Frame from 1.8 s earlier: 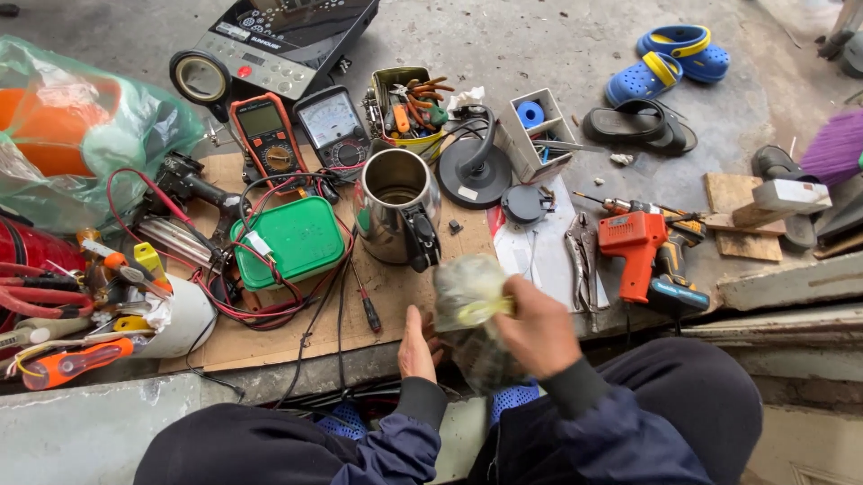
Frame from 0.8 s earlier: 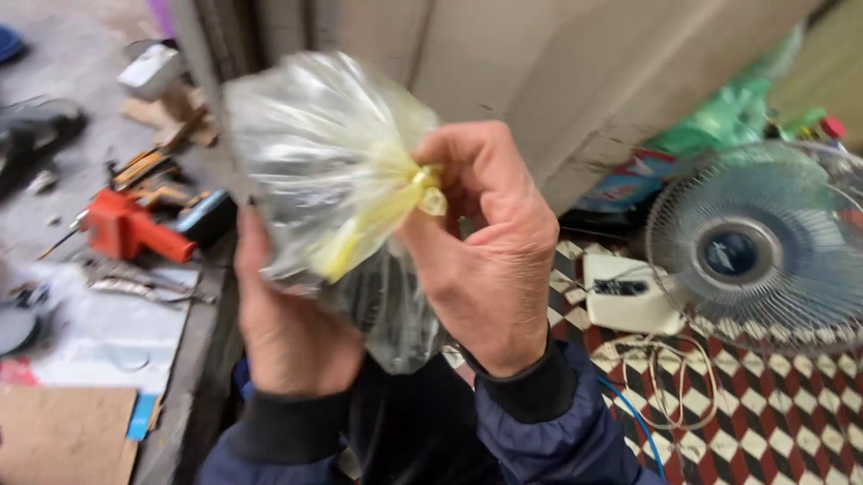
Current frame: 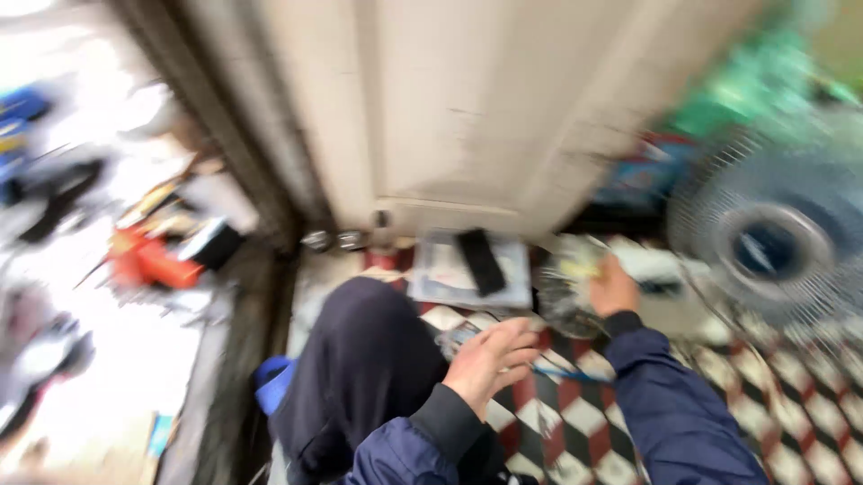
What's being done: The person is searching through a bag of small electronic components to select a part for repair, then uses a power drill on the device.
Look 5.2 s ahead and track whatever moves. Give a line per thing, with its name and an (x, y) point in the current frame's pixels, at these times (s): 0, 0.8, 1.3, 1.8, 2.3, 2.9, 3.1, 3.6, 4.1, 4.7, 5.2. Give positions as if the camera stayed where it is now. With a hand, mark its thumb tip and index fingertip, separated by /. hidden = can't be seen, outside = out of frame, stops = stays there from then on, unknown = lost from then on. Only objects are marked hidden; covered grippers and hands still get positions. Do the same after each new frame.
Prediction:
left hand: (512, 322)/(528, 323) outside outside outside outside outside outside outside outside outside outside
right hand: (596, 280)/(600, 266) outside outside outside outside outside outside outside outside outside outside

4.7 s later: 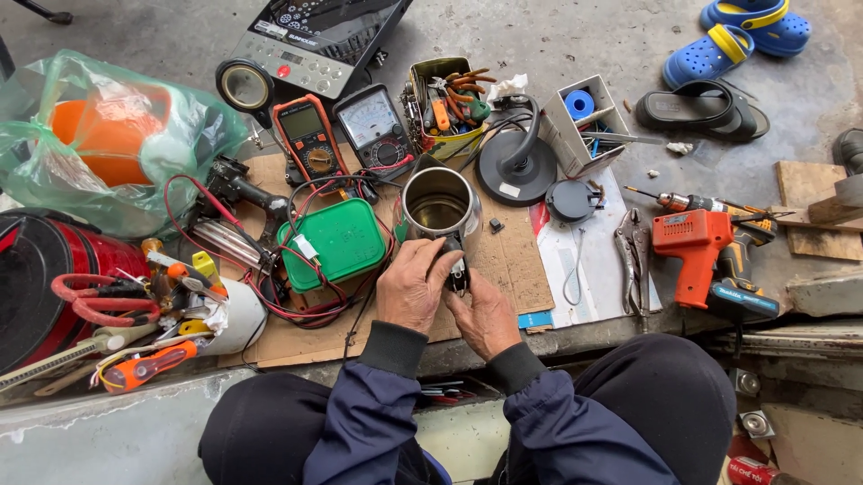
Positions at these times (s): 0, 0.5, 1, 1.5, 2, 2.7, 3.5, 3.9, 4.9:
stainless steel electric kettle: (437, 216) (436, 215) (435, 213) (431, 221) (428, 219) (450, 214) (461, 205) (456, 205) (445, 212)
small black switch cover: (453, 248) (453, 253) (461, 259) (493, 306) (485, 293) stops
orange-red soldering gun: (693, 244) (693, 244) (693, 244) (693, 244) (693, 244) (693, 244) (632, 262) (628, 300) (628, 300)
yellow and black cordless drill: (739, 247) (739, 247) (739, 247) (739, 247) (739, 247) (739, 247) (739, 247) (730, 235) outside
left hand: (457, 253)/(445, 240) (458, 264)/(449, 246) (482, 268)/(454, 245) (493, 323)/(489, 295) (458, 283)/(454, 274) (483, 272)/(479, 274) (484, 267)/(488, 259) (480, 269)/(478, 258) (481, 268)/(478, 261)
right hand: (443, 291)/(451, 286) (446, 288)/(453, 283) (448, 293)/(446, 284) (492, 313)/(490, 299) (532, 252)/(543, 235) (763, 282)/(766, 277) (635, 274)/(638, 274) (748, 239)/(767, 243) outside

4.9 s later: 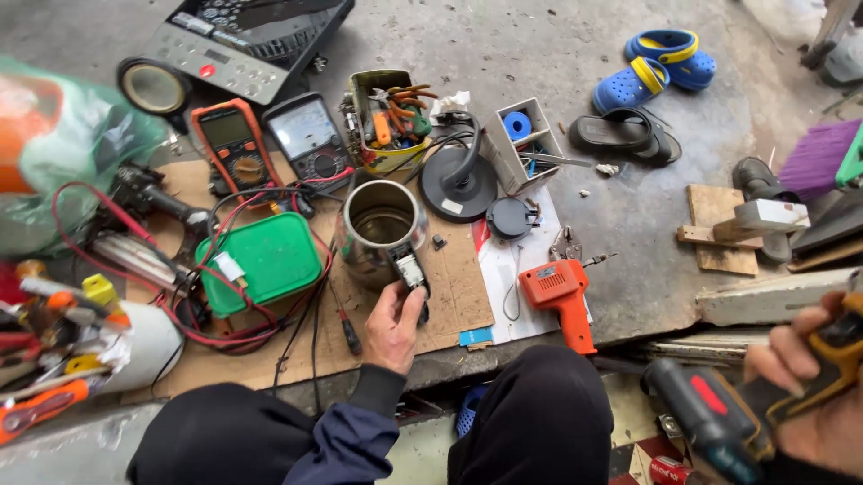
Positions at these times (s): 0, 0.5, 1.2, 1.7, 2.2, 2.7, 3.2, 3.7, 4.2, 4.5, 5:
yellow and black cordless drill: (809, 370) (651, 383) (570, 363) (544, 350) (533, 337) (514, 320) (514, 319) (510, 322) (517, 332) (518, 350) (637, 356)
right hand: outside/(829, 300) (607, 381)/(615, 352) (520, 377)/(531, 345) (499, 365)/(506, 335) (500, 367)/(502, 326) (494, 362)/(477, 304) (488, 362)/(466, 311) (478, 358)/(459, 321) (488, 372)/(470, 324) (487, 387)/(459, 335) (579, 368)/(576, 308)

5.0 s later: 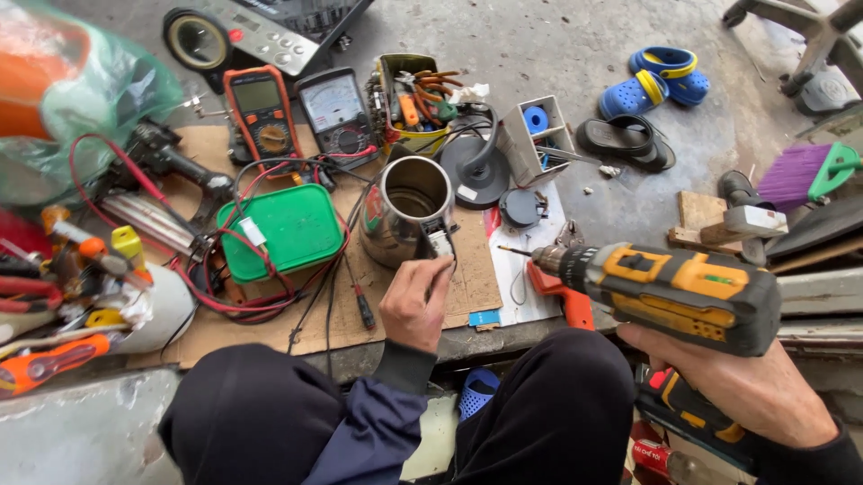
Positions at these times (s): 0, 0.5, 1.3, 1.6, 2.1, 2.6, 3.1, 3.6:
yellow and black cordless drill: (674, 313) (715, 281) (651, 261) stops
white kettle switch with wires: (440, 244) (440, 244) (440, 244) (440, 244) (440, 243) (447, 257) (466, 282) (490, 276)
left hand: (449, 267)/(450, 259) (502, 283)/(498, 280) (496, 271)/(496, 264) (483, 302)/(484, 293) (412, 310)/(424, 316) (408, 315)/(413, 317) (443, 284)/(427, 269) (438, 224)/(434, 223)
right hand: (620, 323)/(612, 274) (696, 266)/(696, 261) (653, 272)/(657, 278) (690, 277)/(688, 275) (442, 264)/(449, 223) (434, 264)/(442, 246) (462, 286)/(474, 264) (497, 277)/(502, 263)

